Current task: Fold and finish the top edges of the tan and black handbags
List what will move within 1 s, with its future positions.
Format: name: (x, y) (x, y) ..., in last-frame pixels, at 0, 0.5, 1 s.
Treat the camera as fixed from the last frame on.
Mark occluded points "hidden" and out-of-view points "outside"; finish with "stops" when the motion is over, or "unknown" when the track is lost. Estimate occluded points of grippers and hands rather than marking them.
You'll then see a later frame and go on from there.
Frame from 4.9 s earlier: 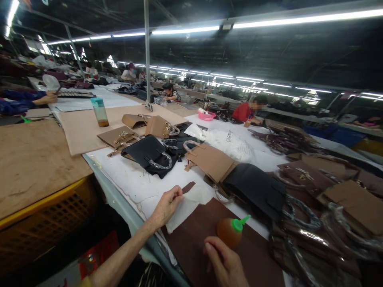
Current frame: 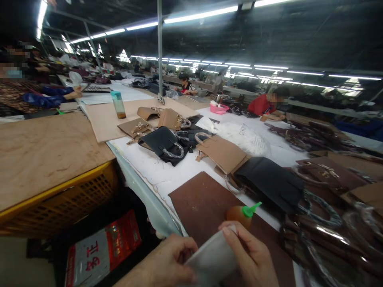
white fabric pouch: (214, 259) (203, 264) (191, 269)

